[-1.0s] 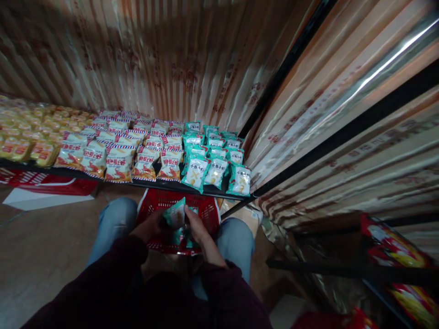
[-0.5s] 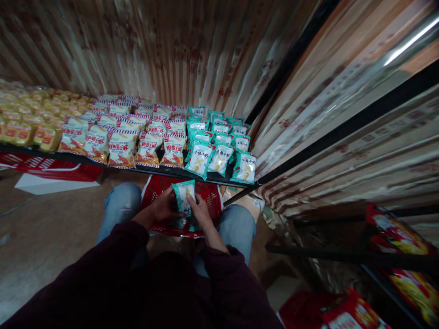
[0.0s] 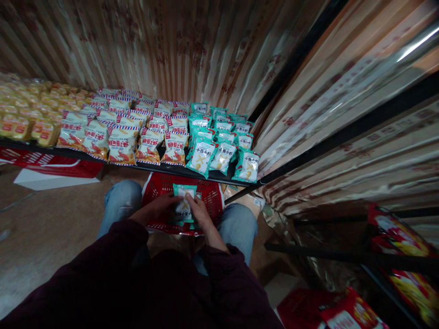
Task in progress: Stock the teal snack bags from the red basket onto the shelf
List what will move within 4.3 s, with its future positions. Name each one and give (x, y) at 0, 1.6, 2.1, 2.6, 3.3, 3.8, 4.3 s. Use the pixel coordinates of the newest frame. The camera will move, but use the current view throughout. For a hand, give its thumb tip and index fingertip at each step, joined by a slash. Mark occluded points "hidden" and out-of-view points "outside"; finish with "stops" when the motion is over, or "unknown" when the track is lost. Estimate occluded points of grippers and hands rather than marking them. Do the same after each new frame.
teal snack bag: (184, 205) (186, 204) (189, 203) (192, 199) (193, 187) (210, 187) (222, 189)
right hand: (188, 195)/(187, 197) (199, 196)/(197, 199) (205, 199)/(204, 202) (209, 200)/(205, 203) (204, 190)/(201, 184) (216, 188)/(213, 184) (229, 192)/(226, 187)

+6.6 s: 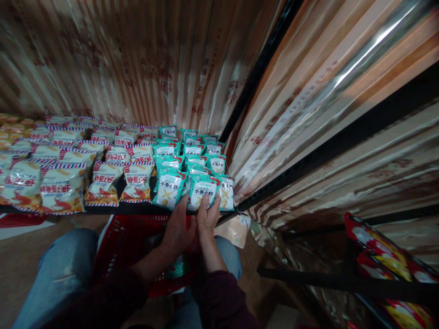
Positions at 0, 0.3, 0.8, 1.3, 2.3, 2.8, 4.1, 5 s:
left hand: (190, 217)/(188, 196) (192, 215)/(189, 195) (189, 217)/(187, 198) (189, 220)/(188, 198) (189, 219)/(197, 200) stops
right hand: (207, 196)/(211, 192) (209, 196)/(212, 193) (207, 195)/(211, 192) (206, 194)/(213, 188) (203, 196)/(214, 185) (200, 195)/(216, 184) (198, 195)/(216, 183) (200, 192)/(212, 179)

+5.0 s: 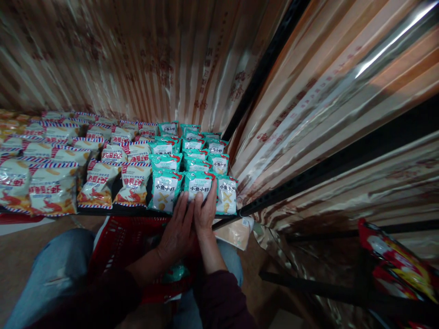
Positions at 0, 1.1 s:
right hand: (200, 194)/(214, 181) (199, 205)/(211, 190)

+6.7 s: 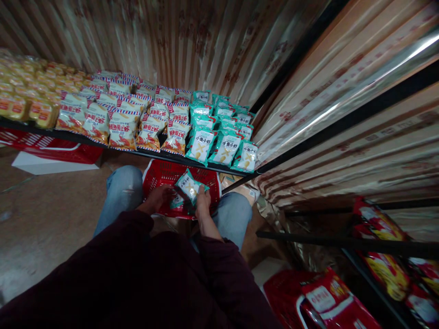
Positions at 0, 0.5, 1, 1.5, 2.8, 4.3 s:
teal snack bag: (176, 202) (170, 188) (172, 187) (173, 188) (179, 183) (195, 179)
left hand: (171, 185)/(173, 188) (171, 179)/(177, 183) (172, 183)/(176, 183) (175, 184)/(178, 186) (183, 187)/(176, 180) (193, 168)/(189, 173)
right hand: (202, 185)/(196, 186) (166, 204)/(169, 188) (180, 192)/(181, 184) (183, 194)/(180, 188) (187, 194)/(185, 183) (203, 181)/(196, 184)

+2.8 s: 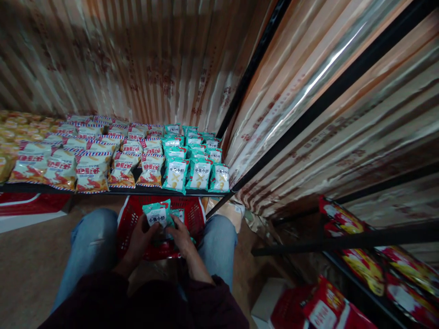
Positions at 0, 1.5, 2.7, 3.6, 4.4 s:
teal snack bag: (158, 218) (172, 212) (225, 187) (226, 181) (226, 176)
left hand: (160, 223)/(154, 215) (167, 202)/(166, 207) (219, 207)/(216, 188) (228, 191)/(220, 179) (227, 194)/(226, 179)
right hand: (167, 229)/(165, 216) (180, 212)/(175, 216) (233, 193)/(231, 188) (230, 187)/(229, 182) (228, 181)/(234, 175)

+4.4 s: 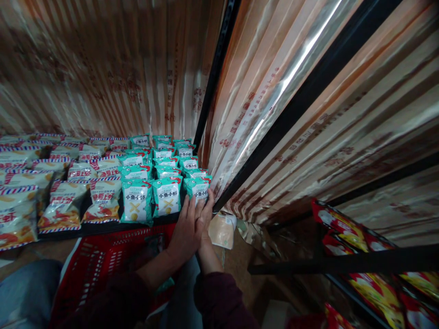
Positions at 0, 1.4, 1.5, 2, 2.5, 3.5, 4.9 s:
left hand: (200, 219)/(199, 198) (201, 211)/(202, 192) (201, 213)/(200, 193) (200, 215)/(200, 196) (202, 217)/(198, 199) (199, 215)/(198, 198) (163, 231)/(159, 209)
right hand: (202, 200)/(210, 190) (197, 198)/(208, 186) (196, 198)/(208, 186) (197, 201)/(207, 188) (198, 205)/(206, 191) (196, 163)/(200, 163) (173, 205)/(185, 191)

